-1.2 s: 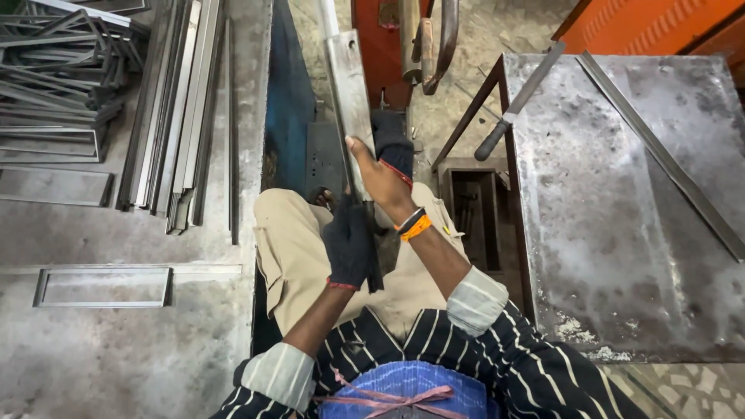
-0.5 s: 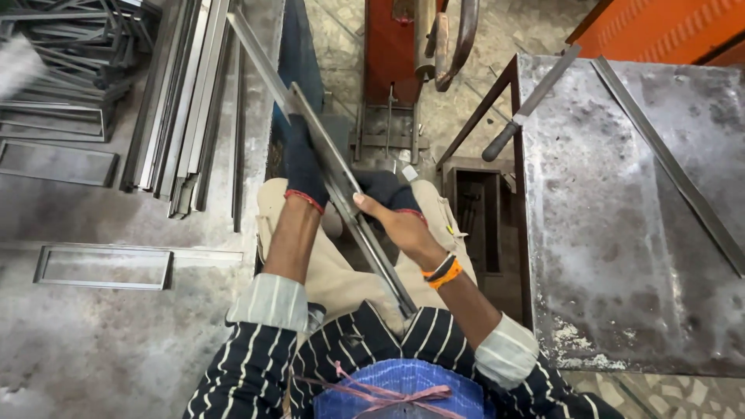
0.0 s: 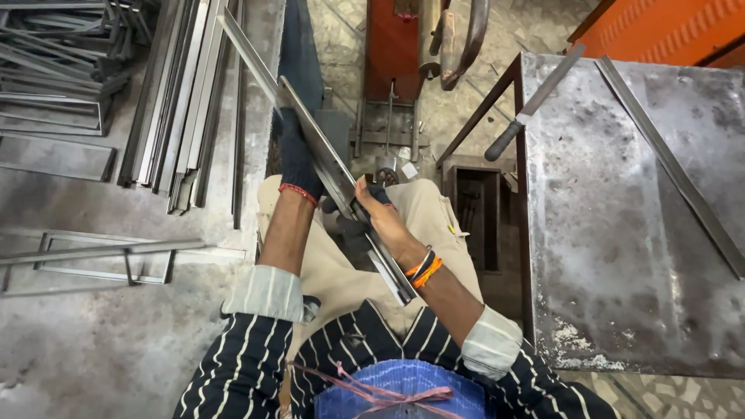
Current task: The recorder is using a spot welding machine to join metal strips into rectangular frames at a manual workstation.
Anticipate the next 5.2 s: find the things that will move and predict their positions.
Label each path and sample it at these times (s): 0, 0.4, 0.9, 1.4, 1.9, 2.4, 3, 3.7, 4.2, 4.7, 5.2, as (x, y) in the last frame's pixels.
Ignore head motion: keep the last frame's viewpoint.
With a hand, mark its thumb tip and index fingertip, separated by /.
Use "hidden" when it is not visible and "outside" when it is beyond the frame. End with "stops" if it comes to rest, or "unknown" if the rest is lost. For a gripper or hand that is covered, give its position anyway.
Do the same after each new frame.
long metal channel strips: (320, 161) (322, 182) (325, 193) (333, 195) (306, 185) (331, 168) (393, 152) (465, 159) (462, 157) (473, 134) (471, 107)
rectangular metal frame with long strip attached: (82, 256) (82, 256) (45, 264) (37, 248) (217, 151) (277, 138) (356, 137) (469, 124) (480, 105) (499, 75) (468, 40)
left hand: (282, 108)/(313, 110) (251, 159)/(256, 172) (114, 250)/(106, 249) (51, 224)/(50, 221) (186, 94)/(168, 75) (245, 79)/(226, 49) (335, 109)/(333, 96) (419, 126)/(405, 68) (423, 128)/(417, 79) (429, 131)/(441, 126) (427, 109)/(417, 63)
right hand: (362, 181)/(346, 192) (358, 195)/(351, 214) (358, 208)/(346, 221) (369, 210)/(356, 218) (340, 212)/(314, 235) (363, 212)/(354, 225) (419, 200)/(395, 214) (478, 218)/(452, 227) (467, 231)/(439, 241) (478, 190)/(460, 176) (476, 168)/(442, 177)

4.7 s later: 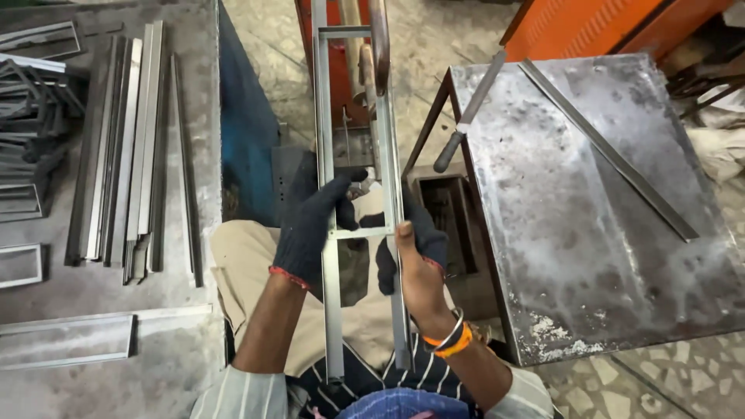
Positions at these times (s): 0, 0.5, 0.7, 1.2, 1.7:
long metal channel strips: (390, 169) (391, 140) (393, 142) (384, 95) (385, 85)
rectangular metal frame with long strip attached: (352, 137) (350, 109) (351, 113) (346, 65) (348, 52)
left hand: (344, 175)/(356, 168) (343, 152)/(327, 110) (343, 150)/(326, 110) (338, 95)/(335, 89) (344, 91)/(343, 82)
right hand: (403, 221)/(388, 209) (406, 196)/(379, 209) (411, 196)/(386, 205) (400, 130)/(390, 153) (394, 130)/(395, 134)

